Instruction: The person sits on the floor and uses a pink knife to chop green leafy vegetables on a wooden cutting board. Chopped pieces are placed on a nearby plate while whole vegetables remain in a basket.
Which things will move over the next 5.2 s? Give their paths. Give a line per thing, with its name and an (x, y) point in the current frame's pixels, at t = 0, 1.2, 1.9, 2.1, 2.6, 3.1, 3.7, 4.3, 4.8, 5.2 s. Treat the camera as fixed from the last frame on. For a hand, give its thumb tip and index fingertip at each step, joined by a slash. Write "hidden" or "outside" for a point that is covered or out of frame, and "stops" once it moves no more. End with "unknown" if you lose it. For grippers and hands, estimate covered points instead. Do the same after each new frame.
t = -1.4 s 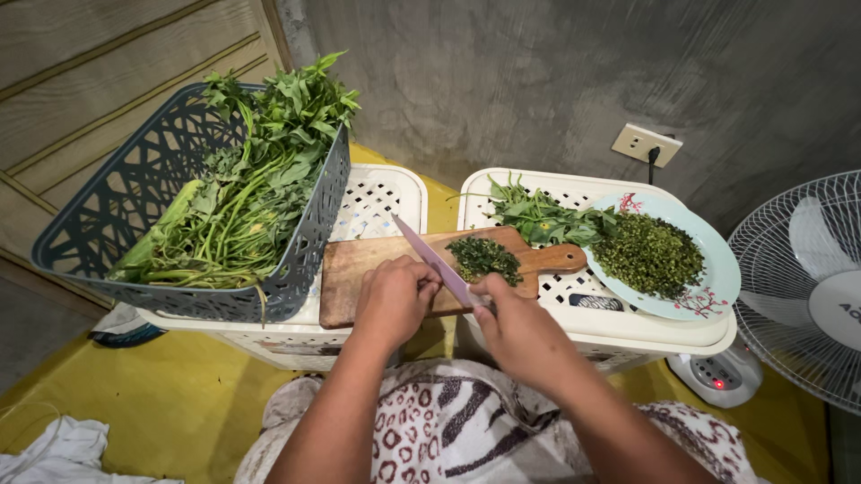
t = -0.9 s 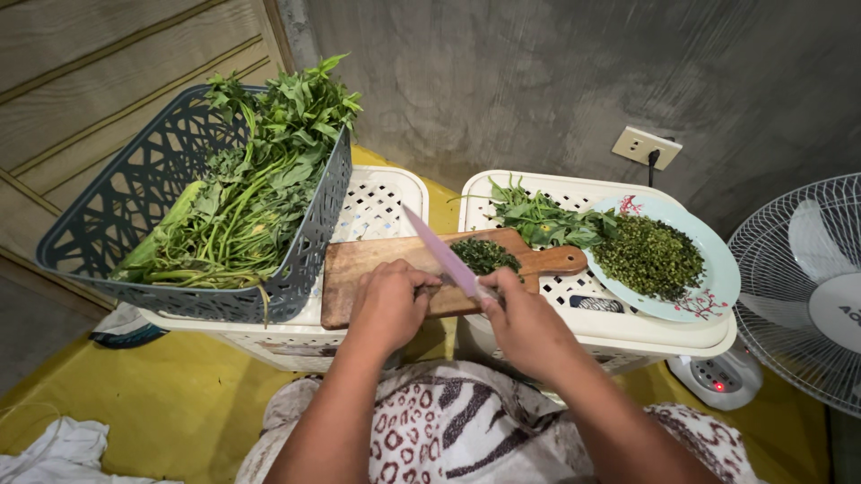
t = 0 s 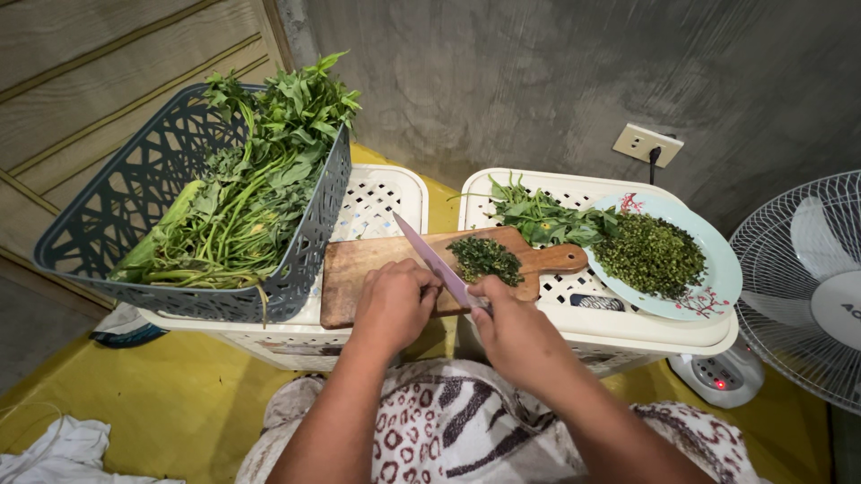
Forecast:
pink kitchen knife: (439, 262) (439, 267) (455, 255) (448, 256) (438, 264) (443, 257) (439, 267) (437, 258) (438, 266) (435, 264)
right hand: (473, 310)/(476, 295) (481, 311)/(484, 296) (488, 297)/(492, 281) (488, 298)/(490, 284) (476, 315)/(479, 299) (476, 299)/(481, 285) (478, 310)/(481, 294) (472, 301)/(477, 286) (478, 310)/(481, 297) (469, 314)/(471, 302)

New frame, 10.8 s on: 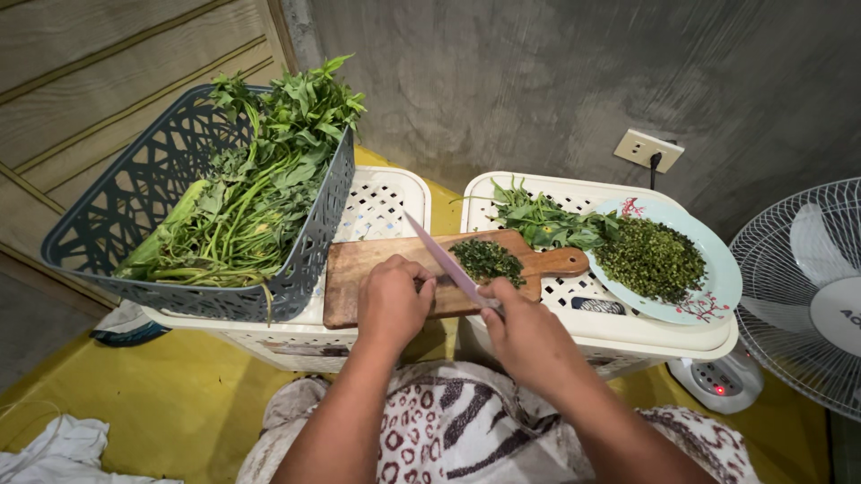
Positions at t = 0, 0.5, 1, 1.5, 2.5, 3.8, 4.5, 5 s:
pink kitchen knife: (448, 263) (441, 271) (426, 255) (443, 264) (440, 271) (444, 269) (445, 264) (441, 272)
right hand: (482, 309)/(487, 299) (482, 313)/(483, 300) (458, 298)/(462, 287) (482, 309)/(487, 297) (480, 314)/(480, 300) (483, 313)/(486, 300) (483, 308)/(488, 296) (479, 311)/(480, 296)

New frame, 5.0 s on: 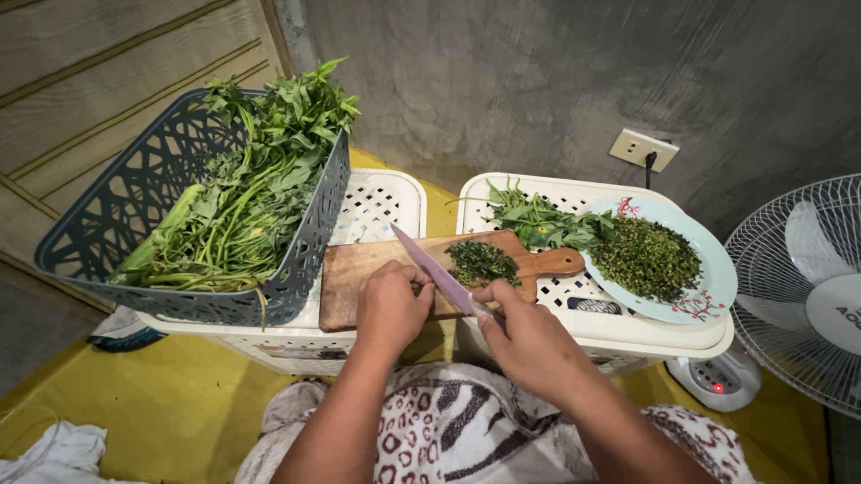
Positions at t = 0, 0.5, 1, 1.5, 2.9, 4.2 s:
pink kitchen knife: (437, 274) (420, 257) (445, 262) (436, 273) (437, 269) (445, 259)
right hand: (476, 313)/(477, 297) (454, 305)/(456, 288) (478, 305)/(482, 288) (477, 314)/(479, 298) (479, 312)/(480, 298) (484, 302)/(487, 288)

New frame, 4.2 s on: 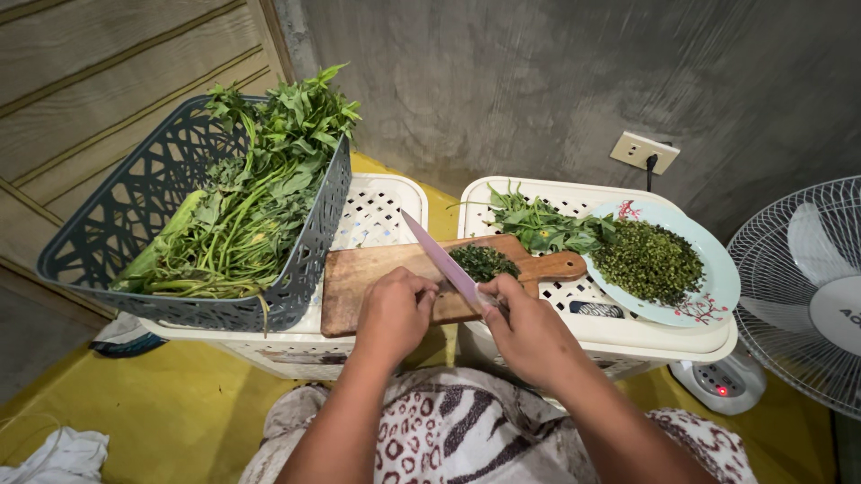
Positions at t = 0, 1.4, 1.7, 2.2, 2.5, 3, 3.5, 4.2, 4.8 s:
pink kitchen knife: (445, 263) (449, 265) (436, 280) (423, 265) (433, 271) (438, 276) (424, 265) (435, 275) (423, 265)
right hand: (484, 306)/(487, 293) (484, 306)/(486, 292) (480, 323)/(479, 309) (457, 314)/(461, 299) (477, 319)/(480, 310) (478, 316)/(477, 301) (459, 313)/(462, 296) (478, 316)/(479, 301) (455, 314)/(459, 297)

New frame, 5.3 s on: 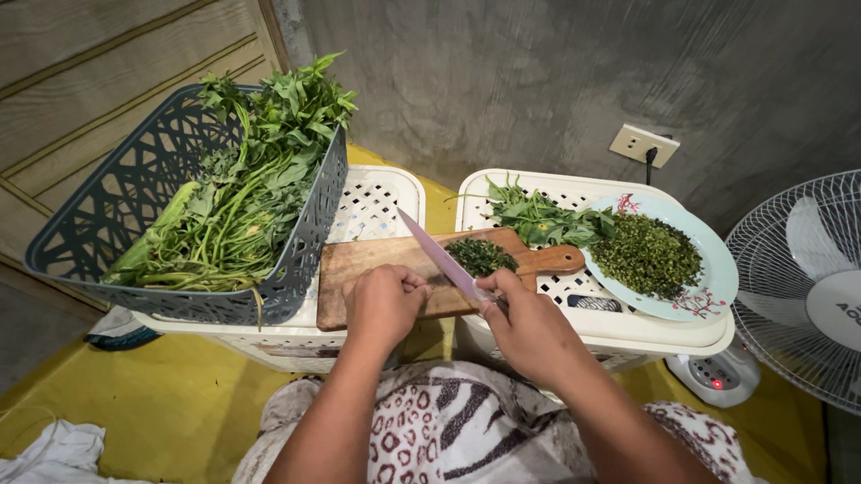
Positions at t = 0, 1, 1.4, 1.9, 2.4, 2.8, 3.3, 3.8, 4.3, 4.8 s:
pink kitchen knife: (443, 259) (435, 256) (438, 261) (423, 265) (451, 252) (453, 251) (538, 203) (577, 186) (583, 179) (592, 175)
left hand: (426, 290)/(420, 293) (429, 291)/(429, 292) (430, 290)/(421, 288) (427, 294)/(420, 289) (429, 288)/(426, 286) (432, 285)/(432, 278) (485, 254)/(481, 247) (503, 230)/(503, 215) (501, 187)/(492, 190) (501, 179)/(493, 190)
right hand: (481, 303)/(484, 288) (471, 297)/(477, 283) (480, 306)/(481, 295) (460, 316)/(464, 301) (484, 292)/(489, 279) (488, 289)/(489, 277) (572, 242)/(569, 233) (604, 228)/(603, 215) (610, 225)/(608, 213) (617, 224)/(614, 210)

